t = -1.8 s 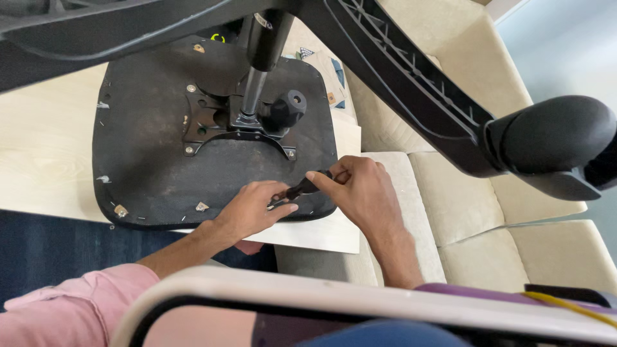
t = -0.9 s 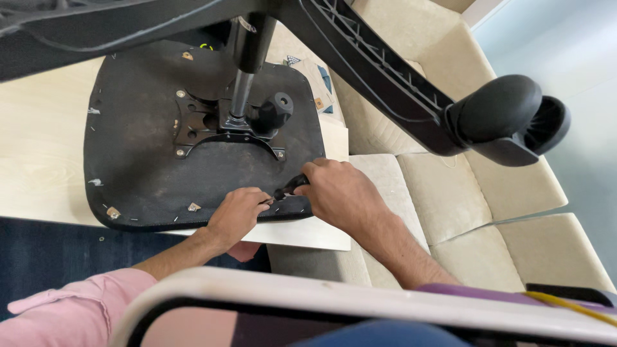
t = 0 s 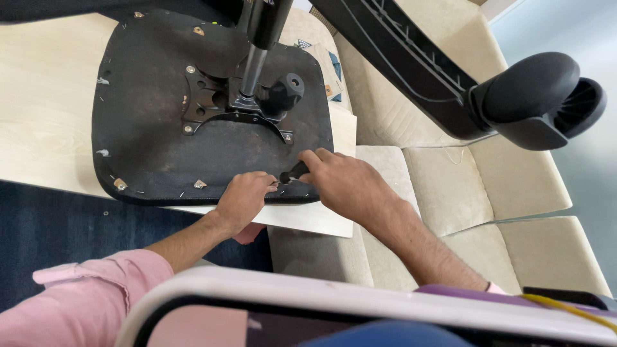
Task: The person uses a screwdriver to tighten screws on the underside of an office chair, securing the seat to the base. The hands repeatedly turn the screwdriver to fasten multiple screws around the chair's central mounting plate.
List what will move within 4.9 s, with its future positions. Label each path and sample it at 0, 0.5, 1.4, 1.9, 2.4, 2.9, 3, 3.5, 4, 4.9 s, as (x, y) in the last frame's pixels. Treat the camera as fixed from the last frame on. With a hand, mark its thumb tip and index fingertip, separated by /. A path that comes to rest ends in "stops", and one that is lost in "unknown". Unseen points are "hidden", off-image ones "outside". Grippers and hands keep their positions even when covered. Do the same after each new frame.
black-handled screwdriver: (294, 173) (294, 173) (289, 167) (293, 171) (290, 169) (278, 174) (274, 173) (279, 174) (284, 180) (276, 176)
right hand: (302, 179)/(309, 162) (298, 155)/(333, 176) (296, 164)/(308, 155) (294, 146)/(315, 161) (304, 178)/(296, 161) (288, 172)/(294, 166) (280, 170)/(295, 164) (282, 153)/(297, 171) (292, 185)/(298, 179) (286, 168)/(294, 174)

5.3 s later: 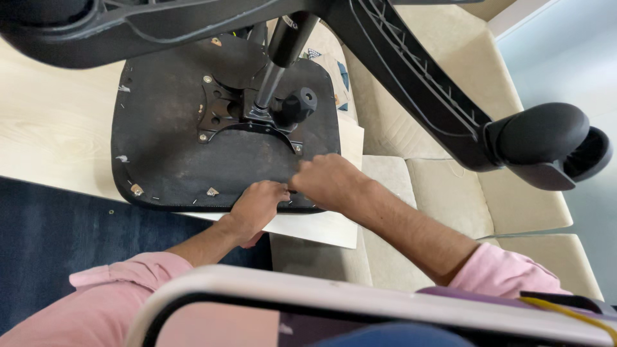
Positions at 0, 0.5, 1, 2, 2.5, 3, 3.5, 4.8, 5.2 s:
left hand: (272, 200)/(283, 198) (275, 200)/(284, 200) (278, 198)/(278, 199) (274, 200)/(277, 197) (282, 198)/(280, 197) (286, 196)/(284, 195) (290, 196)/(285, 191) (294, 194)/(295, 180) (296, 197)/(283, 187)
right hand: (315, 189)/(306, 191) (289, 190)/(296, 189) (293, 177)/(299, 185) (309, 140)/(293, 172) (322, 153)/(298, 182) (321, 141)/(312, 176) (308, 140)/(313, 177) (321, 145)/(303, 168) (306, 148)/(308, 185)

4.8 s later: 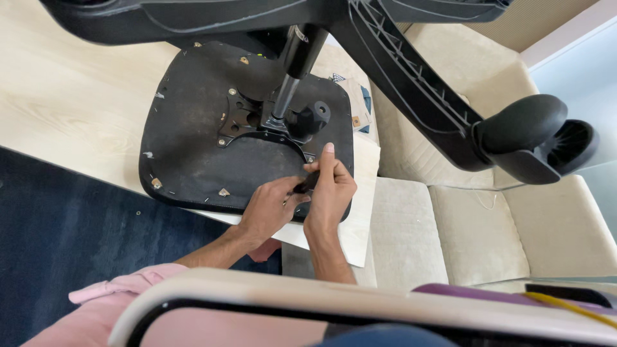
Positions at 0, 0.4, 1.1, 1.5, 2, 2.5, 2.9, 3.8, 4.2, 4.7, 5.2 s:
black-handled screwdriver: (306, 184) (296, 193) (294, 189) (306, 188) (312, 185) (306, 187) (302, 185) (314, 189) (303, 185) (309, 177) (307, 174)
left hand: (304, 198)/(305, 185) (306, 201)/(294, 191) (299, 201)/(288, 191) (309, 199)/(300, 186) (312, 203)/(299, 187) (317, 200)/(308, 191) (311, 195)/(304, 186) (320, 202)/(315, 186) (314, 194)/(309, 180) (313, 192)/(309, 176) (316, 193)/(311, 174)
right hand: (331, 148)/(312, 171) (315, 150)/(315, 188) (305, 142)/(307, 183) (318, 178)/(332, 185) (318, 191)/(325, 179) (313, 195)/(287, 179) (301, 194)/(301, 182) (320, 177)/(325, 180) (305, 176)/(321, 176) (314, 175)/(317, 164) (313, 178)/(315, 166)

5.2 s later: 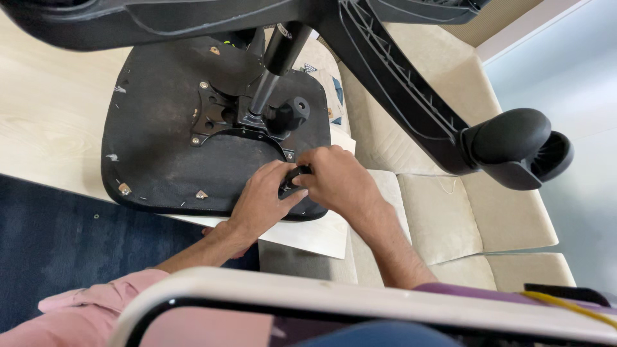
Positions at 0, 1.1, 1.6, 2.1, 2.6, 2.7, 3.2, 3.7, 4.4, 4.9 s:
black-handled screwdriver: (293, 176) (288, 184) (290, 184) (286, 185) (288, 183) (290, 184) (288, 188) (279, 189) (294, 177) (290, 180)
left hand: (302, 195)/(296, 176) (297, 192)/(295, 176) (294, 193)/(291, 182) (294, 197)/(290, 178) (296, 194)/(292, 186) (298, 195)/(293, 189) (287, 204)/(285, 190) (272, 204)/(265, 209) (275, 203)/(269, 211) (274, 199)/(271, 203)
right hand: (300, 182)/(301, 169) (290, 173)/(305, 176) (307, 190)/(296, 175) (289, 177)/(305, 176) (293, 190)/(299, 171) (299, 189)/(299, 171) (291, 183)/(321, 186) (277, 171)/(304, 183) (293, 179)/(301, 157) (289, 184)/(299, 173)

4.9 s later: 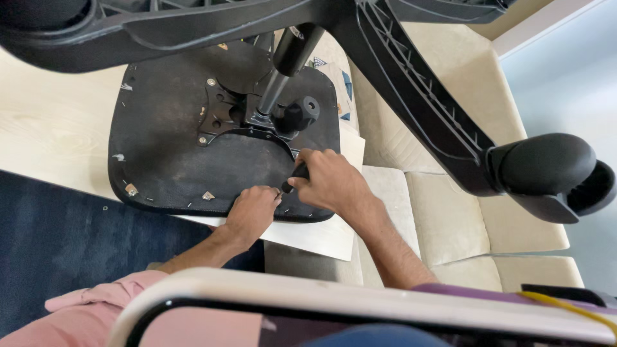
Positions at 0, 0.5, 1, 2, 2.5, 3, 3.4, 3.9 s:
black-handled screwdriver: (296, 177) (293, 183) (298, 186) (297, 196) (297, 182) (290, 190) (288, 193) (291, 186)
right hand: (295, 183)/(305, 171) (292, 176)/(319, 186) (306, 196)/(305, 173) (299, 198)/(322, 208) (301, 176)/(310, 187) (291, 186)/(308, 185) (309, 188)/(285, 190) (322, 180)/(295, 182)

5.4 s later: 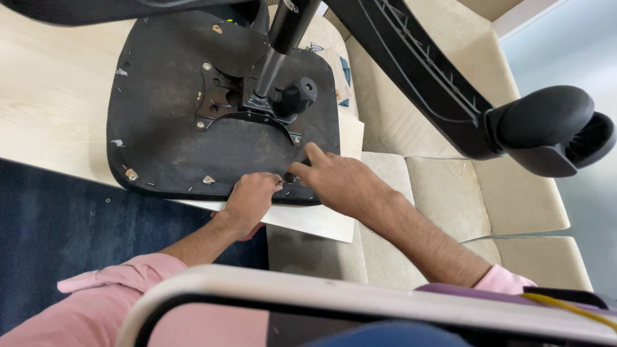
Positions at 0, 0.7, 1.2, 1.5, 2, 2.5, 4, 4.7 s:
black-handled screwdriver: (292, 175) (285, 174) (285, 170) (285, 174) (285, 178) (279, 176) (292, 166) (300, 174)
right hand: (304, 185)/(293, 165) (296, 171)/(307, 177) (273, 149)/(285, 147) (309, 121)/(289, 158) (286, 136)/(305, 172) (310, 121)/(287, 156) (299, 157)/(301, 144) (308, 158)/(314, 147)

